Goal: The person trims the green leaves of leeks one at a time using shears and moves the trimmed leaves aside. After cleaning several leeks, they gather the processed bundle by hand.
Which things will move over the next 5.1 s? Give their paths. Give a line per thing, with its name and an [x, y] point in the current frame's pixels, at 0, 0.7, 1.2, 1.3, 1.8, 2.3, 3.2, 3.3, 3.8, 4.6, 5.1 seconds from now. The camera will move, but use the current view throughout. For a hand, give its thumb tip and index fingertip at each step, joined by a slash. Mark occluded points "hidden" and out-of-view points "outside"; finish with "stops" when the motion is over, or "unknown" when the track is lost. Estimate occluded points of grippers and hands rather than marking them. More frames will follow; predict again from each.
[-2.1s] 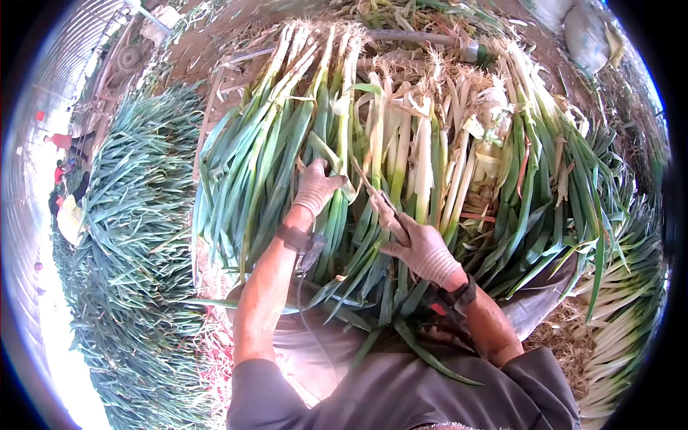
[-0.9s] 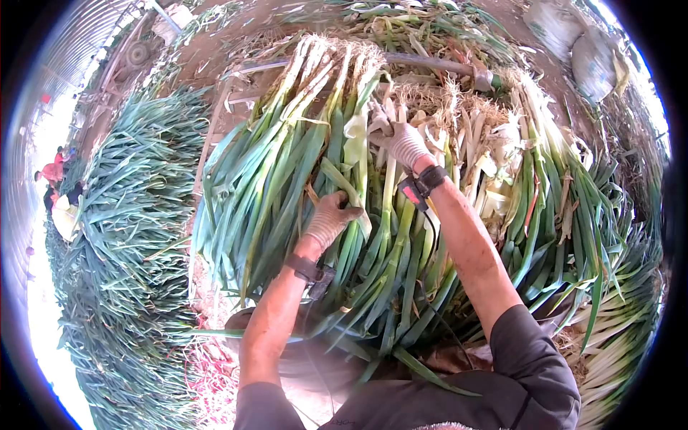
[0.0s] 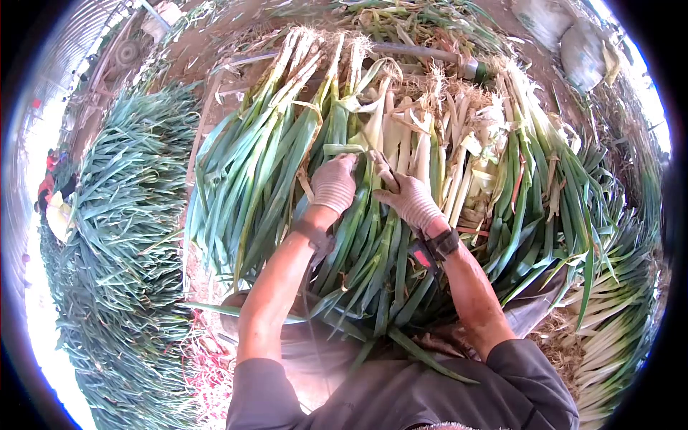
metal shears: [384, 170] [383, 180] [399, 236] [397, 233] [388, 187] [384, 143] [400, 124] [433, 131] [426, 189] [392, 185] [381, 224]
small bunch of leeks: [363, 169] [364, 170] [371, 187] [371, 190] [364, 190] [365, 174] [389, 170] [415, 175] [411, 193] [395, 189] [395, 189]
small bunch of leeks: hidden hidden hidden hidden hidden hidden [340, 116] [340, 116] [340, 116] [344, 128] [342, 165]
left hand: [349, 169]/[351, 161] [345, 169]/[341, 168] [369, 205]/[351, 194] [369, 200]/[352, 194] [366, 196]/[354, 191] [366, 198]/[357, 188] [385, 202]/[385, 195] [414, 207]/[418, 199] [403, 207]/[395, 201] [339, 148]/[331, 139] [330, 181]/[332, 185]
right hand: [375, 197]/[391, 191] [379, 210]/[393, 197] [399, 276]/[412, 245] [396, 273]/[410, 247] [384, 217]/[401, 205] [374, 163]/[389, 156] [391, 145]/[404, 127] [422, 153]/[432, 147] [420, 226]/[434, 213] [388, 229]/[401, 207] [378, 264]/[391, 238]

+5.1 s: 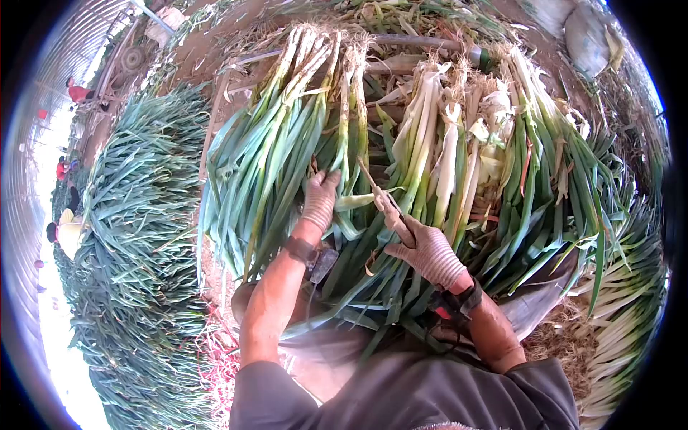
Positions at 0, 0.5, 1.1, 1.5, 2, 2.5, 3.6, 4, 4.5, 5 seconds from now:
metal shears: [388, 209] [373, 201] [365, 168] [357, 135] [355, 105] [376, 175] [377, 198] [375, 195] [376, 187] [371, 164]
small bunch of leeks: [349, 153] [342, 158] [341, 153] [338, 151] [340, 145] [344, 153] [334, 165] [334, 165] [338, 161] [338, 159]
left hand: [338, 170]/[341, 174] [329, 168]/[335, 174] [343, 168]/[345, 167] [347, 172]/[347, 170] [361, 177]/[356, 175] [356, 182]/[350, 174] [330, 189]/[317, 180] [328, 189]/[317, 180] [350, 193]/[331, 178] [346, 188]/[330, 177]
right hand: [386, 249]/[399, 223] [371, 235]/[387, 217] [357, 194]/[380, 190] [349, 160]/[375, 163] [346, 129]/[370, 129] [374, 209]/[397, 202] [378, 232]/[401, 222] [377, 230]/[401, 221] [379, 220]/[403, 214] [370, 194]/[394, 190]

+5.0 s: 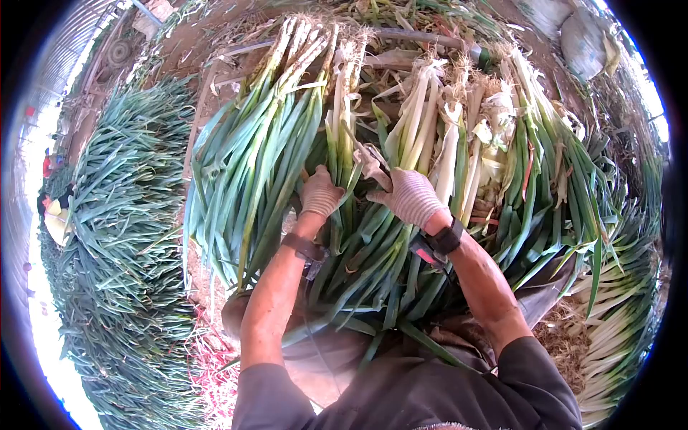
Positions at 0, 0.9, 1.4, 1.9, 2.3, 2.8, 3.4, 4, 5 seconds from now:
metal shears: [371, 164] [366, 126] [377, 139] [441, 142] [382, 141] [398, 146] [396, 209] [379, 168] [394, 208]
small bunch of leeks: [340, 160] [341, 149] [341, 148] [393, 155] [386, 150] stops
leek with a white stalk: hidden hidden hidden hidden hidden [335, 108] [350, 149] [347, 152] [353, 157]
left hand: [341, 189]/[324, 176] [346, 175]/[327, 178] [355, 181]/[330, 168] [400, 196]/[382, 180] [349, 153]/[342, 149] [340, 133]/[334, 127] [338, 186]/[337, 172] [343, 179]/[340, 172] [355, 193]/[345, 181]
right hand: [370, 197]/[395, 192] [359, 148]/[384, 150] [374, 165]/[399, 165] [432, 168]/[446, 169] [375, 173]/[395, 170] [393, 174]/[413, 172] [391, 253]/[410, 217] [371, 197]/[394, 185] [391, 245]/[409, 227]

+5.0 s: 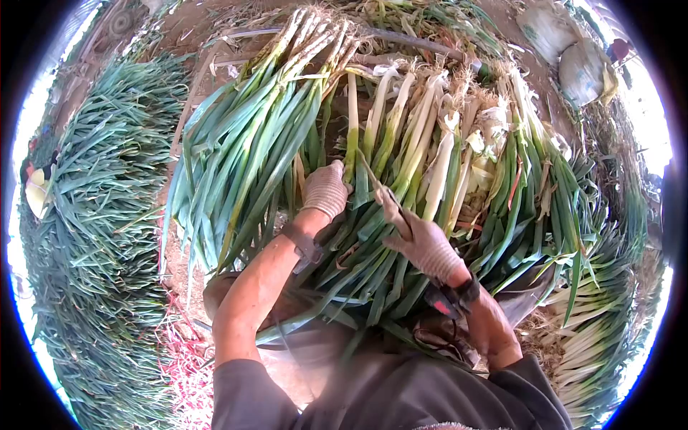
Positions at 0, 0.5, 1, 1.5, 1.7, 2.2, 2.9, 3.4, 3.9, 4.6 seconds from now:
metal shears: [388, 204] [386, 192] [411, 210] [416, 198] [431, 170] [428, 152] [371, 135] [367, 155] [384, 186] [364, 166]
leek with a white stalk: [351, 150] [352, 147] [371, 162] [370, 159] [371, 159] [367, 157] [394, 150] [374, 146] stops
slender leek: hidden hidden hidden hidden hidden hidden [316, 95] [309, 97] [342, 149] [341, 156]
left hand: [347, 187]/[338, 174] [343, 177]/[342, 167] [360, 197]/[360, 192] [358, 192]/[358, 188] [357, 192]/[358, 188] [349, 192]/[348, 190] [390, 177]/[387, 168] [298, 118]/[293, 110] [334, 180]/[325, 179] [336, 182]/[336, 181]
right hand: [382, 239]/[400, 224] [381, 222]/[403, 219] [416, 238]/[431, 230] [418, 229]/[432, 216] [426, 196]/[441, 192] [422, 179]/[439, 177] [369, 170]/[383, 166] [365, 188]/[381, 189] [382, 226]/[393, 203] [357, 197]/[375, 184]

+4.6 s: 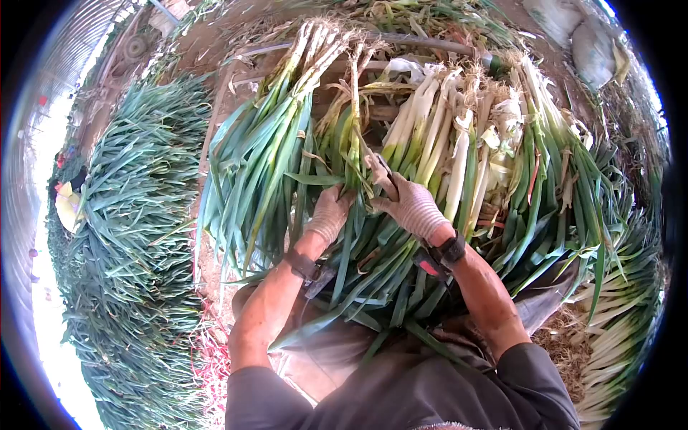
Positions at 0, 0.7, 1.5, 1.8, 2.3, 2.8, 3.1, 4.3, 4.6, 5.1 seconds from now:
metal shears: [380, 172] [372, 125] [363, 155] [376, 162] [404, 156] [411, 205] [405, 237] [400, 159] [393, 138] [395, 165]
slender leek: [356, 164] [357, 156] [371, 156] [367, 147] [367, 147] [367, 147] [367, 147] hidden hidden hidden
leeks with browned outer skins: [327, 137] [327, 137] [327, 137] [326, 122] [346, 128] [367, 178] [364, 196] [364, 186] [363, 185] [361, 193]
left hand: [355, 189]/[356, 188] [356, 190]/[353, 191] [366, 202]/[352, 193] [327, 142]/[320, 126] [348, 162]/[333, 153] [374, 218]/[378, 192] [392, 233]/[390, 227] [389, 240]/[389, 217] [391, 239]/[388, 219] [394, 240]/[396, 224]
right hand: [374, 202]/[393, 188] [362, 146]/[381, 142] [363, 184]/[378, 175] [368, 190]/[383, 179] [400, 193]/[408, 170] [410, 245]/[420, 210] [410, 277]/[421, 240] [392, 184]/[415, 175] [384, 161]/[404, 151] [395, 191]/[408, 185]

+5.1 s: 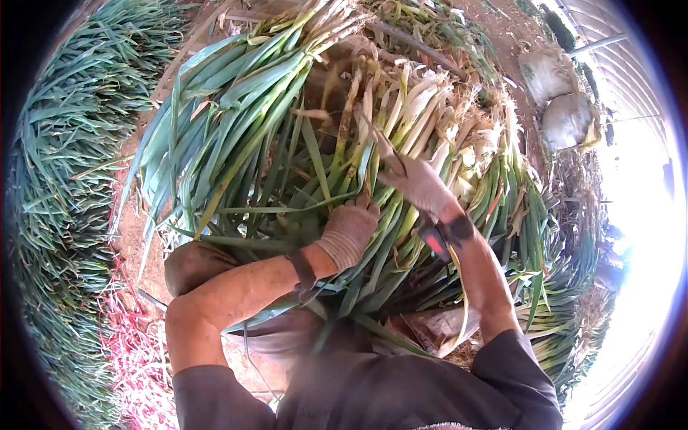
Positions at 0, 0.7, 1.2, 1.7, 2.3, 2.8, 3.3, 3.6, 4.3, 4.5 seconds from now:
metal shears: [385, 149] [377, 203] [369, 208] [363, 203] [376, 142] [377, 107] [397, 156] [393, 211] [393, 137] [396, 119]
leeks with browned outer skins: [345, 167] [336, 157] [327, 157] [326, 155] [331, 150] [336, 147] [335, 152] [334, 155] [337, 151] [337, 149]
left hand: [360, 225]/[366, 210] [322, 167]/[321, 159] [311, 168]/[301, 164] [317, 163]/[306, 158] [315, 163]/[307, 157] [318, 168]/[310, 154] [319, 168]/[311, 155] [319, 166]/[310, 156] [321, 168]/[315, 158] [321, 168]/[315, 159]
right hand: [379, 175]/[390, 173] [377, 239]/[395, 219] [370, 248]/[386, 222] [361, 242]/[377, 217] [367, 167]/[386, 161] [362, 123]/[380, 122] [394, 184]/[408, 182] [398, 249]/[409, 225] [384, 158]/[399, 152] [383, 135]/[398, 134]

